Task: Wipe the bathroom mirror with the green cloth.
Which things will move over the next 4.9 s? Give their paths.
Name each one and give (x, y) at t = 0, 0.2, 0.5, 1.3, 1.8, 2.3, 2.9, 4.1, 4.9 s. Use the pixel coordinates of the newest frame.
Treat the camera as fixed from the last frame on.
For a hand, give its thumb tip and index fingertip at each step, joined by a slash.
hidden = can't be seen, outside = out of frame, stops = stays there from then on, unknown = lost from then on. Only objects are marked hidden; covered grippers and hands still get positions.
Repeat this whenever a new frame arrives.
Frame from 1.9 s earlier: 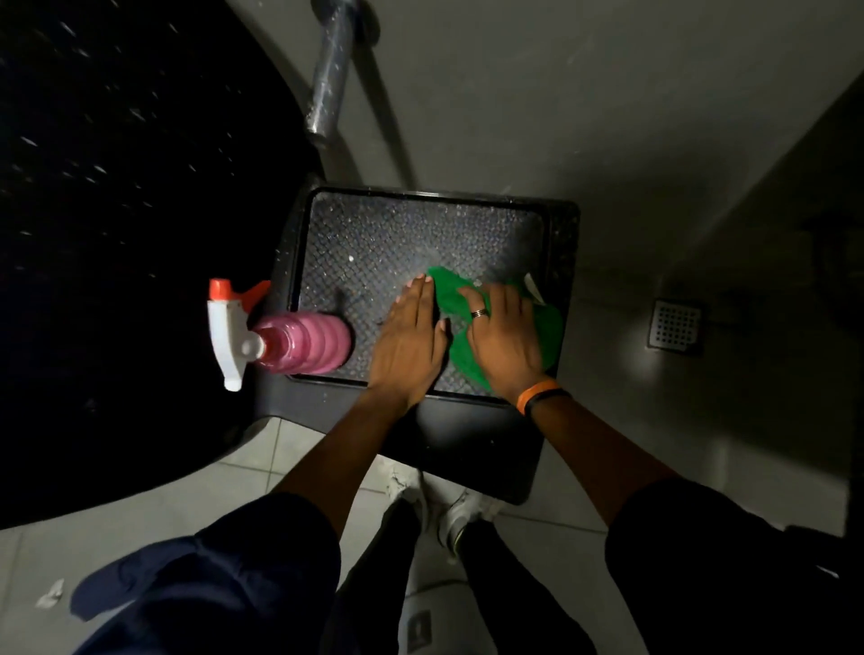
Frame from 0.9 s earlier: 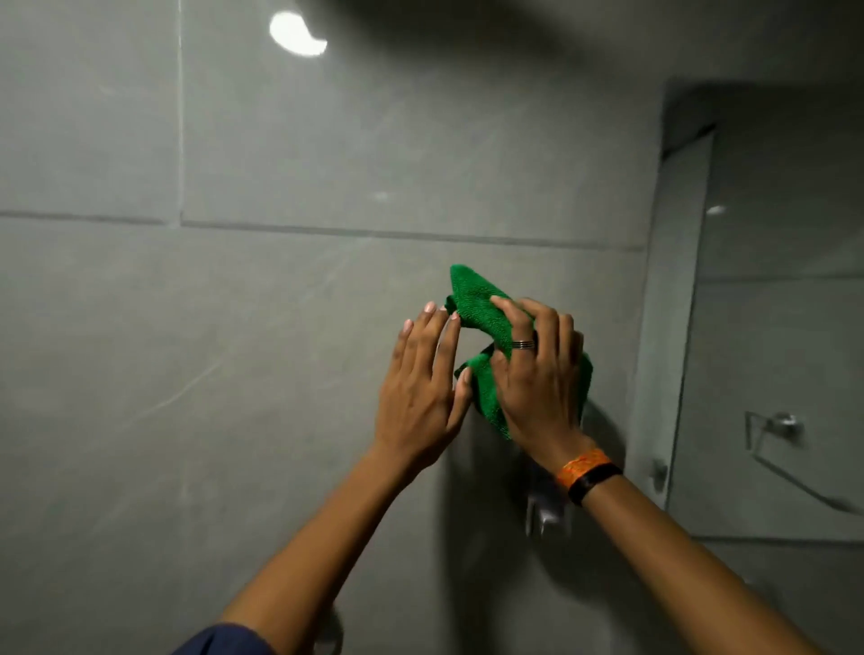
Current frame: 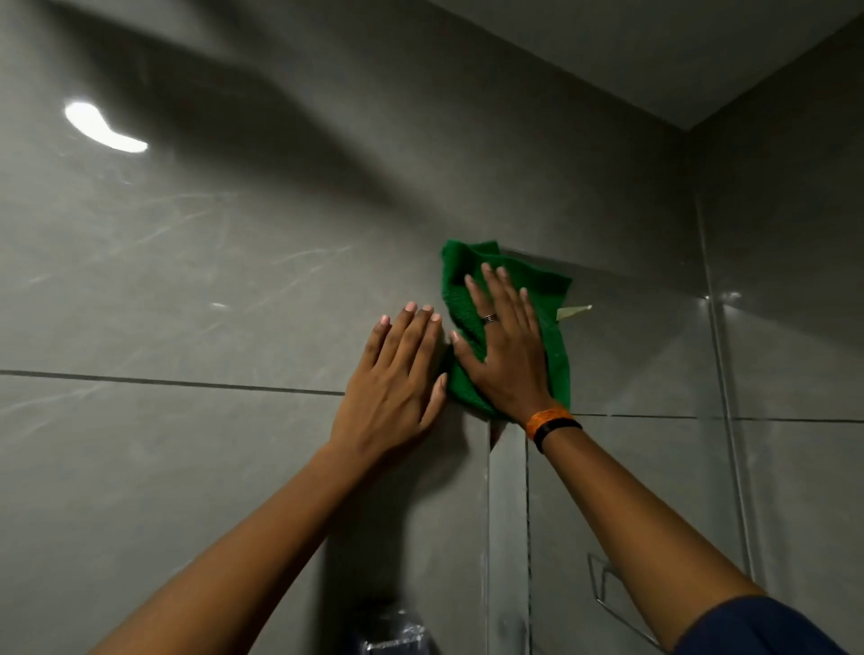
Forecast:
green cloth: (502, 324) (515, 318) (549, 305) (669, 331) (692, 352) (710, 498) outside (707, 484) (698, 394)
left hand: (443, 371)/(426, 317) (462, 361)/(443, 307) (490, 352)/(470, 296) (504, 359)/(483, 305) (495, 391)/(479, 334) (474, 462)/(467, 398) (474, 502)/(473, 432) (477, 499)/(473, 429) (472, 498)/(466, 429)
right hand: (456, 329)/(476, 274) (472, 318)/(494, 264) (516, 297)/(540, 254) (643, 304)/(670, 281) (669, 317)/(702, 307) (692, 452)/(728, 445) (718, 601)/(758, 601) (686, 444)/(720, 430) (674, 365)/(702, 343)

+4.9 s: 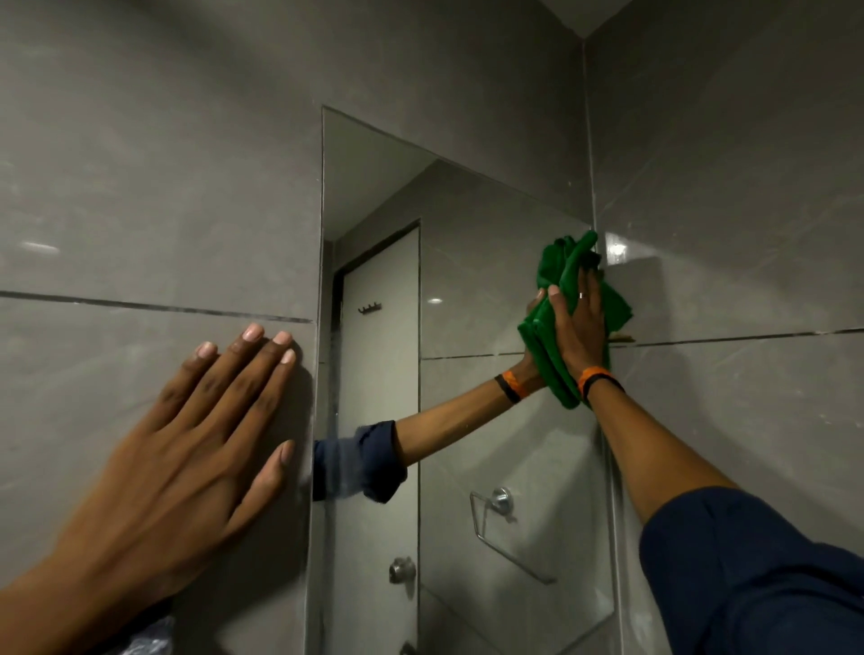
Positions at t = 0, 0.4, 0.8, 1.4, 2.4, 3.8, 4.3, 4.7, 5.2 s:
green cloth: (575, 319) (585, 441) (594, 577) (507, 637) (351, 301) (358, 236) (339, 554) outside outside
left hand: (285, 445)/(281, 355) (287, 444)/(283, 351) (288, 444)/(278, 349) (276, 436)/(269, 347) (137, 339)/(140, 256) (115, 324)/(120, 236) (36, 503)/(58, 391) outside unknown
right hand: (553, 287)/(582, 266) (569, 407)/(599, 388) (582, 528)/(610, 512) (480, 620)/(524, 581) (297, 251)/(363, 226) (314, 218)/(311, 161) (295, 569)/(275, 508) outside outside

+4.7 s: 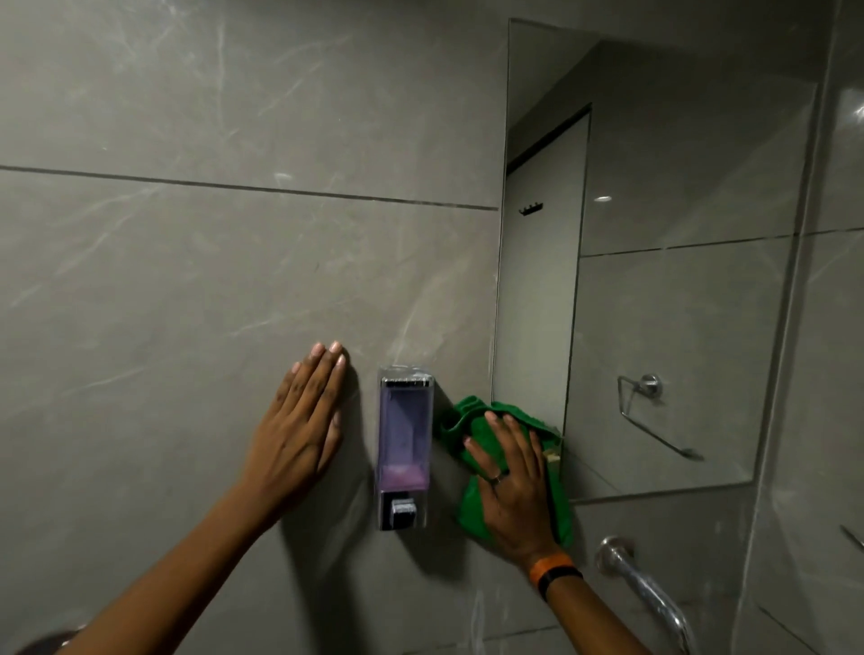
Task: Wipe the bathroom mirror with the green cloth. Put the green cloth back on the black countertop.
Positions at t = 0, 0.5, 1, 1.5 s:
green cloth: (508, 466) outside outside outside
left hand: (334, 414)/(331, 360) outside/(209, 590) outside outside
right hand: (490, 474)/(468, 436) outside/(437, 598) outside outside

